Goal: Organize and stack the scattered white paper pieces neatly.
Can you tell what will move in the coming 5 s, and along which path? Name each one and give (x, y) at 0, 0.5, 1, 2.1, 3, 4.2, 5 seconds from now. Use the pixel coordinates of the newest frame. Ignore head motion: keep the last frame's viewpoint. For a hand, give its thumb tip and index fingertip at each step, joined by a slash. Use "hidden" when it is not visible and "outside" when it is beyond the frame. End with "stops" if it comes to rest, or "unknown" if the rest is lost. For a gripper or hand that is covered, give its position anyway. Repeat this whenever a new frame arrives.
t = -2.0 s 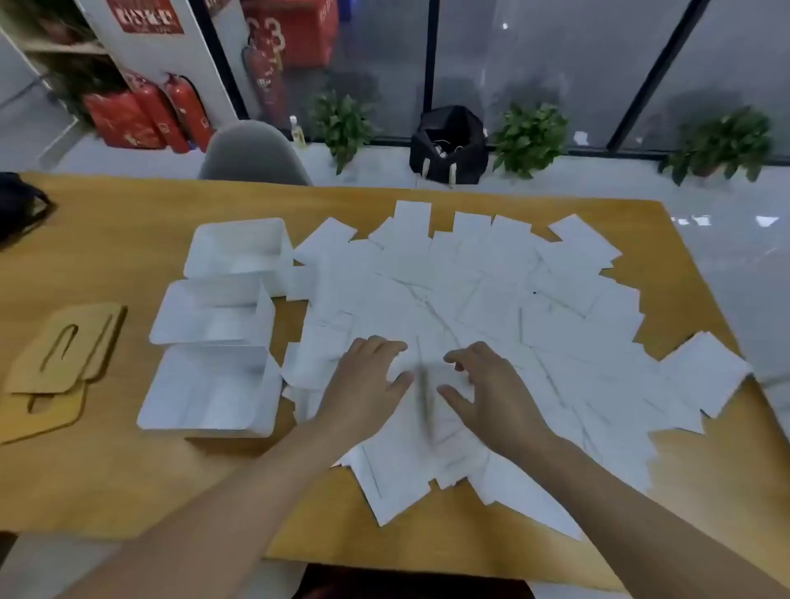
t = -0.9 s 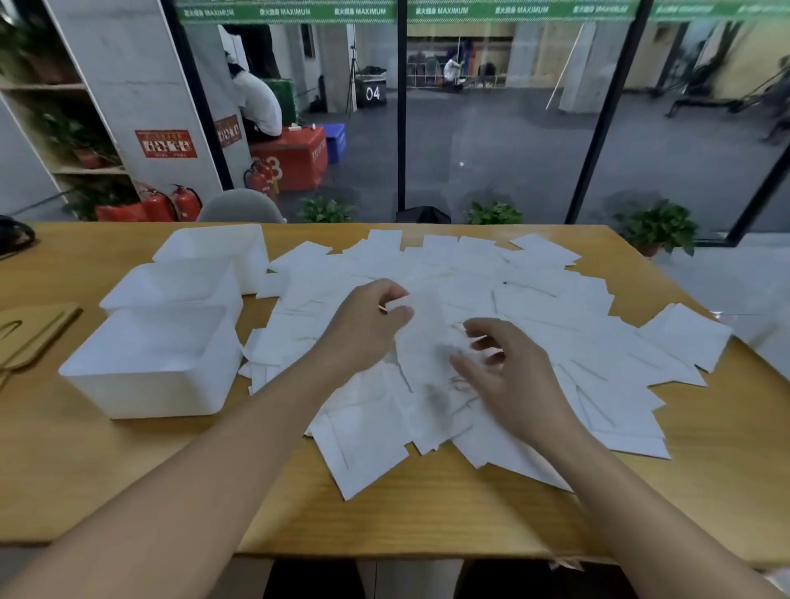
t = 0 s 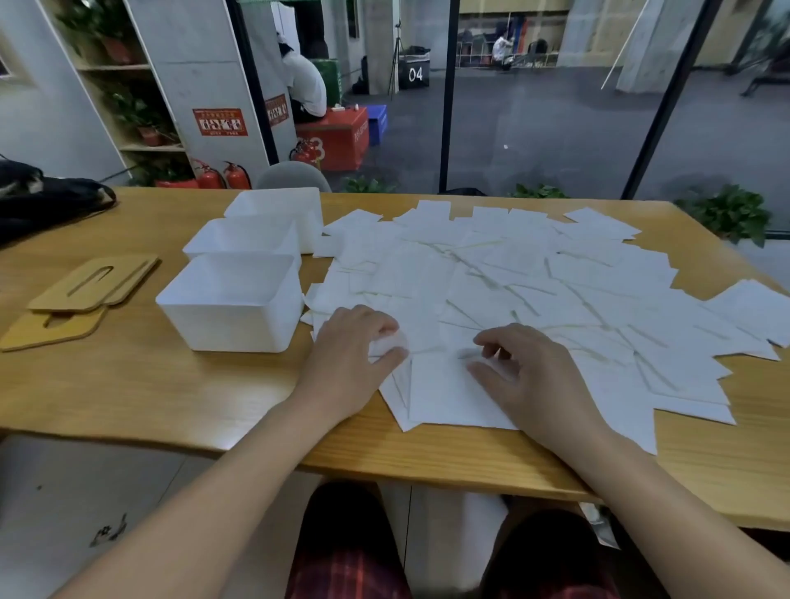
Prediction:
white paper sheet: (401, 333) (443, 332) (464, 369) (462, 402) (462, 402) hidden hidden
white paper sheet: hidden hidden hidden (409, 359) (416, 349) (469, 405) (453, 408)
left hand: (404, 345)/(397, 330) (418, 335)/(418, 335) (449, 347)/(445, 310) (419, 333)/(400, 312) (418, 310)/(416, 311) (427, 375)/(422, 375) (387, 317)/(389, 327)
right hand: (474, 365)/(476, 346) (491, 333)/(487, 325) (494, 349)/(488, 328) (500, 382)/(499, 365) (484, 409)/(478, 379) (512, 394)/(512, 372) (481, 419)/(483, 387)

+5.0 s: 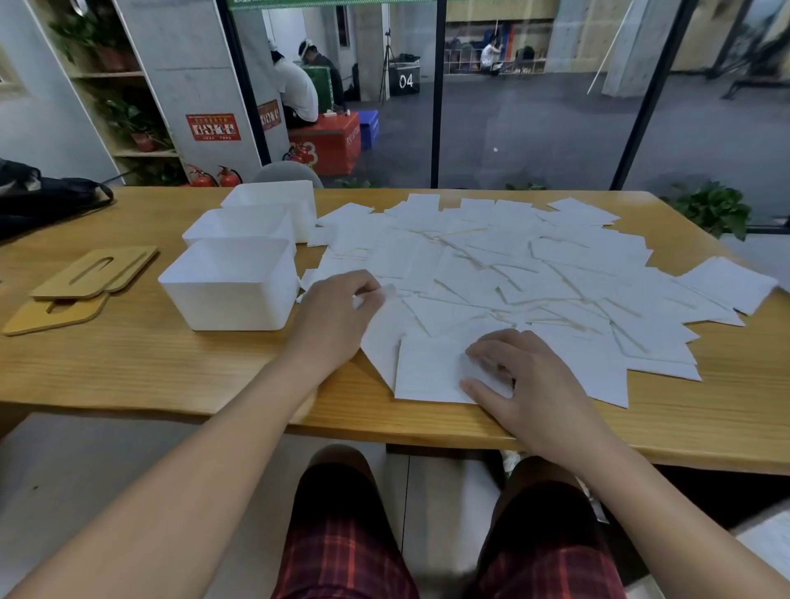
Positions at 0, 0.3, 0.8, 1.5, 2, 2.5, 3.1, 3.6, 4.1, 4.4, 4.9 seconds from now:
white paper sheet: (384, 333) (376, 291) (463, 372) (474, 383) (474, 383) hidden hidden hidden hidden hidden hidden
white paper sheet: hidden hidden hidden (541, 350) (495, 346) (474, 364) (453, 377) stops
white paper sheet: hidden hidden hidden hidden hidden hidden hidden (435, 320) (439, 320) (441, 313) (457, 336)
left hand: (378, 290)/(380, 300) (332, 258)/(335, 259) (417, 339)/(413, 348) (420, 355)/(413, 331) (461, 321)/(464, 318) (443, 328)/(458, 319) (420, 340)/(420, 325) (396, 310)/(404, 303) (430, 285)/(416, 274) (400, 287)/(407, 279) (415, 308)/(419, 309)
right hand: (467, 379)/(468, 352) (467, 373)/(470, 349) (500, 348)/(503, 327) (526, 365)/(534, 360) (517, 345)/(519, 347) (494, 354)/(494, 319) (493, 359)/(501, 332) (456, 325)/(454, 326) (461, 319)/(460, 325) (469, 305)/(464, 288) (479, 306)/(471, 288)

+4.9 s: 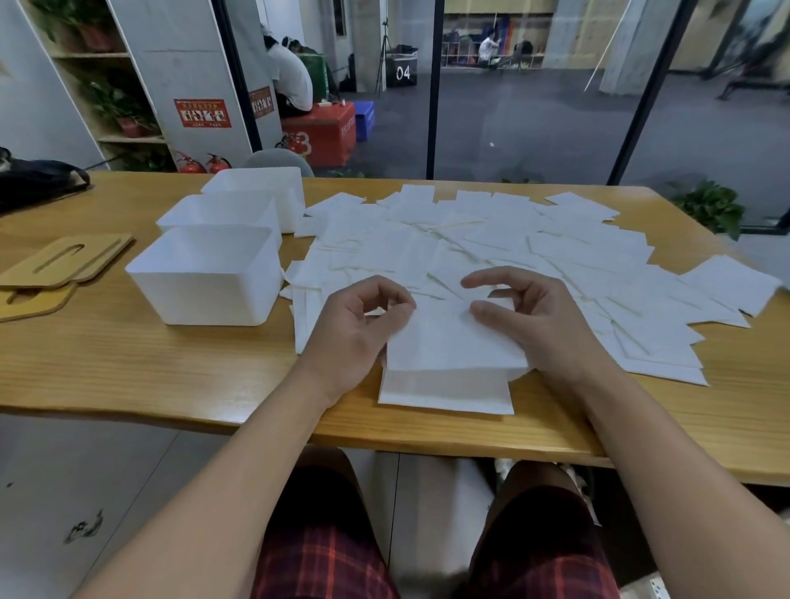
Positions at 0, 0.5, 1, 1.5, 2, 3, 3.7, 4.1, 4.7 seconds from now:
white paper sheet: (451, 336) (451, 369) (446, 379) (446, 379) (446, 379) hidden hidden hidden hidden
white paper sheet: hidden hidden (451, 329) (440, 327) (439, 330) (453, 369) (456, 385) stops
white paper sheet: hidden hidden hidden hidden hidden hidden (451, 327) (452, 326) (470, 318)
left hand: (405, 305)/(410, 305) (409, 323)/(413, 329) (420, 333)/(414, 339) (420, 334)/(419, 338) (421, 300)/(435, 303) (422, 326)/(416, 306) (425, 339)/(432, 342) (427, 342)/(431, 346) (454, 349)/(445, 272)
right hand: (474, 303)/(466, 283) (492, 339)/(479, 315) (486, 323)/(485, 322) (456, 309)/(457, 313) (458, 321)/(459, 328) (484, 354)/(479, 327) (471, 335)/(470, 334) (477, 321)/(474, 326) (499, 293)/(495, 295)

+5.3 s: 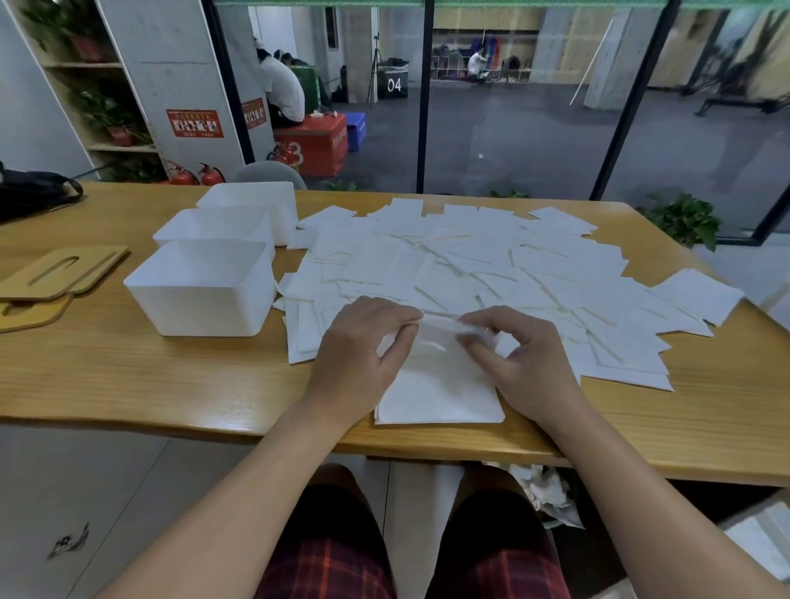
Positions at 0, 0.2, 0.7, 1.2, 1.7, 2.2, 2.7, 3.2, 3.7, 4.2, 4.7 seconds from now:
white paper sheet: (441, 340) (443, 337) (438, 401) (443, 413) (443, 413) (443, 413) (443, 413) (443, 413) hidden hidden hidden
white paper sheet: hidden hidden hidden (438, 342) (432, 343) (432, 343) (430, 339) (448, 370) (438, 398) (437, 407) (437, 407)
left hand: (409, 324)/(414, 314) (404, 317)/(411, 309) (397, 365)/(402, 335) (405, 369)/(410, 359) (403, 375)/(405, 356) (375, 313)/(404, 313) (426, 314)/(426, 296) (428, 350)/(443, 322) (417, 375)/(418, 341) (415, 380)/(418, 365) (414, 380)/(417, 364)
right hand: (463, 338)/(460, 326) (484, 322)/(474, 317) (478, 374)/(480, 348) (470, 343)/(463, 339) (452, 334)/(451, 341) (471, 332)/(466, 331) (471, 347)/(461, 338) (480, 335)/(502, 292) (468, 370)/(476, 346) (472, 360)/(469, 360) (475, 350)/(470, 357)

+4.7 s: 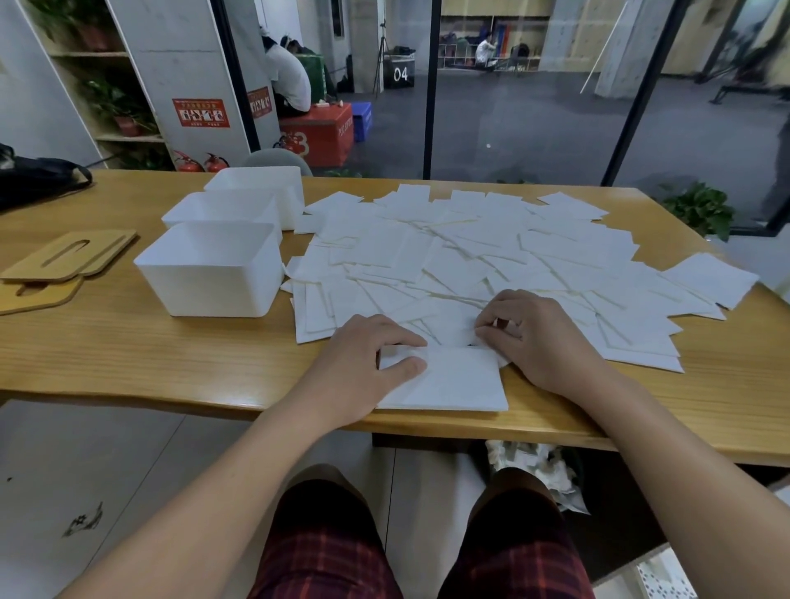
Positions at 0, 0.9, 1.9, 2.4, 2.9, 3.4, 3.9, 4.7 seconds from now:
white paper sheet: (454, 327) (425, 333) (445, 382) (445, 382) (445, 382) (445, 382) (445, 382) hidden
white paper sheet: hidden hidden (443, 328) (443, 328) (447, 329) (450, 324) (438, 333) (445, 380)
left hand: (422, 359)/(425, 344) (433, 321)/(418, 315) (414, 348)/(414, 336) (413, 353)/(414, 344) (414, 353)/(415, 344) (413, 345)/(417, 295) (425, 305)/(424, 306) (418, 356)/(403, 329)
right hand: (483, 331)/(478, 337) (464, 313)/(455, 279) (456, 332)/(459, 323) (462, 329)/(461, 336) (473, 341)/(468, 337) (476, 308)/(475, 312) (465, 316)/(460, 294) (479, 369)/(479, 334)

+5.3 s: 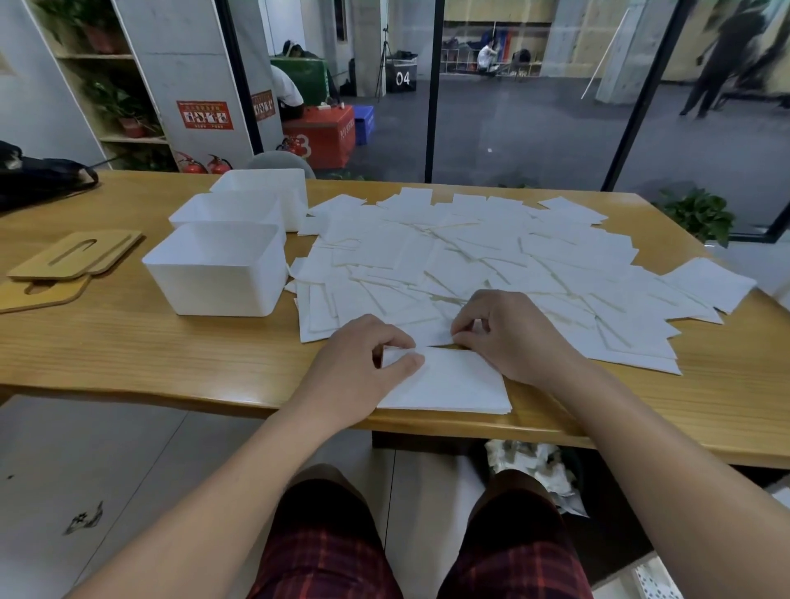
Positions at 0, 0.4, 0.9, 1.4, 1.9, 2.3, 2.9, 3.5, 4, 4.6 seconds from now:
white paper sheet: (438, 332) (447, 320) (474, 348) (473, 335) (449, 384) (453, 395) (453, 395) (453, 395) (453, 395) hidden
white paper sheet: hidden hidden hidden hidden (475, 326) (472, 324) (466, 320) (442, 341) (458, 350) (448, 381)
left hand: (420, 353)/(416, 346) (420, 351)/(415, 342) (408, 299)/(423, 291) (434, 301)/(439, 311) (411, 351)/(410, 340) (422, 353)/(427, 350) (418, 338)/(426, 321) (422, 311)/(428, 296) (419, 313)/(422, 289) (403, 354)/(409, 342)
right hand: (458, 336)/(455, 340) (474, 309)/(469, 315) (489, 309)/(494, 316) (502, 306)/(502, 288) (476, 355)/(487, 346) (479, 341)/(490, 346) (493, 313)/(490, 323) (486, 327)/(485, 316) (496, 315)/(489, 313) (483, 341)/(491, 340)

